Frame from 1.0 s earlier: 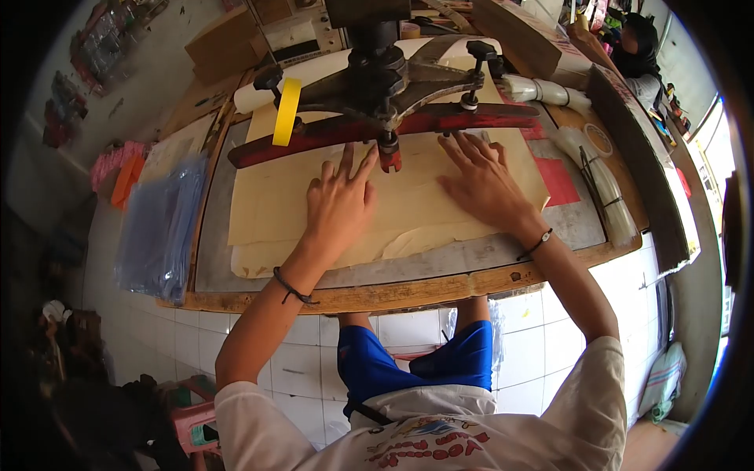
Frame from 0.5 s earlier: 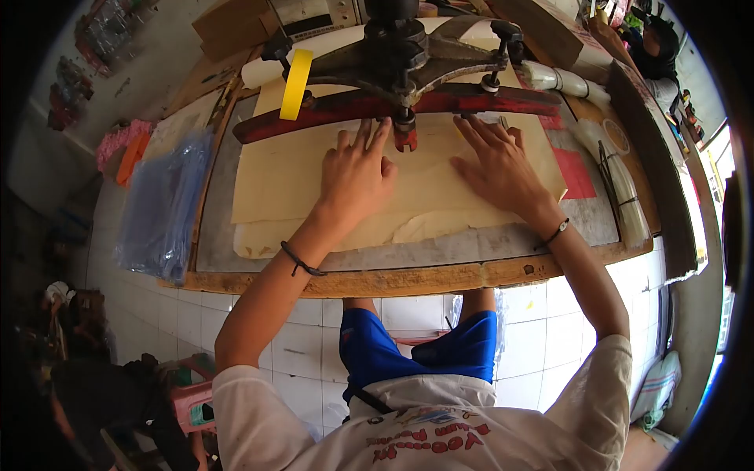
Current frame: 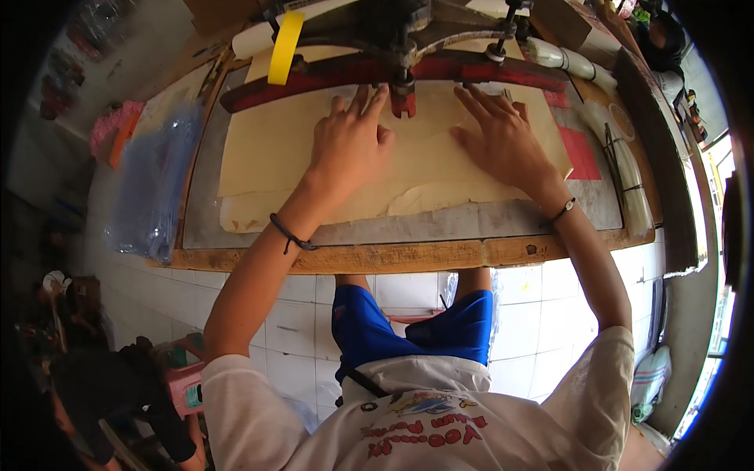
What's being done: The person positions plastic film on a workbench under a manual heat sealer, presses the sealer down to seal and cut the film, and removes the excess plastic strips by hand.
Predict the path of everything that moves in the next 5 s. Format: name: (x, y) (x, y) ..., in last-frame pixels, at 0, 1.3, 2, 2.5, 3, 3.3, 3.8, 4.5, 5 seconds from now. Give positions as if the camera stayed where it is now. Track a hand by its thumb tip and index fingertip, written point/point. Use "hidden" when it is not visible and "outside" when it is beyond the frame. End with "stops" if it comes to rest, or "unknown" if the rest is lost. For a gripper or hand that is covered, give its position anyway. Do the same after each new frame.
clear plastic film sheet: (422, 115) (418, 116) (422, 114) (378, 118) (371, 116) (370, 119) (368, 120) (376, 124) (376, 121)
left hand: (377, 130)/(380, 89) (371, 128)/(373, 97) (366, 123)/(356, 88) (330, 109)/(324, 82) (341, 98)/(319, 86) (340, 100)/(319, 88) (347, 105)/(317, 84) (369, 122)/(365, 113) (387, 132)/(389, 116)
right hand: (458, 129)/(463, 87) (462, 133)/(466, 98) (478, 134)/(488, 106) (473, 136)/(477, 105) (465, 146)/(456, 115) (446, 137)/(442, 108) (420, 132)/(433, 89) (418, 140)/(435, 90) (418, 138)/(437, 88)

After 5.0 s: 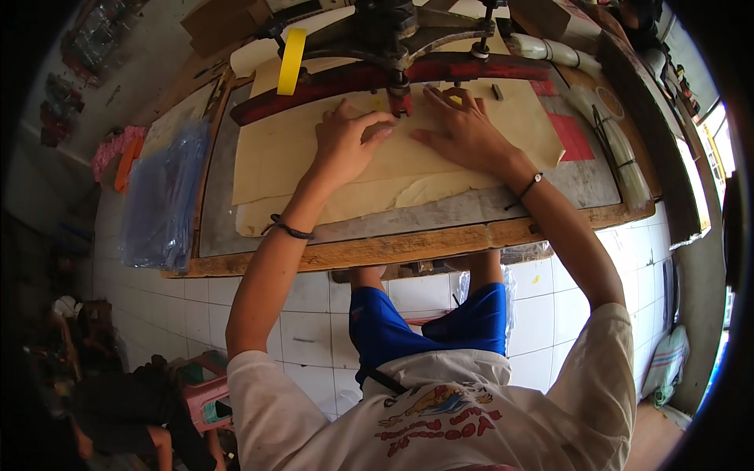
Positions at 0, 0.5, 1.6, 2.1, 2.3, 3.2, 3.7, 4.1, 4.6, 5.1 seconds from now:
clear plastic film sheet: (377, 125) (376, 124) (358, 123) (316, 130) (300, 147) (279, 168) stops
left hand: (388, 133)/(389, 119) (387, 134)/(393, 119) (343, 121)/(334, 119) (335, 152)/(330, 132) (327, 172)/(322, 158) (410, 164)/(410, 133) (522, 242)/(532, 208) (544, 247)/(567, 215) stops
right hand: (417, 136)/(430, 89) (417, 136)/(431, 89) (418, 140)/(413, 100) (417, 143)/(413, 100) (415, 148)/(408, 108) (446, 133)/(433, 113) (502, 108)/(499, 85) (502, 100)/(495, 84) stops

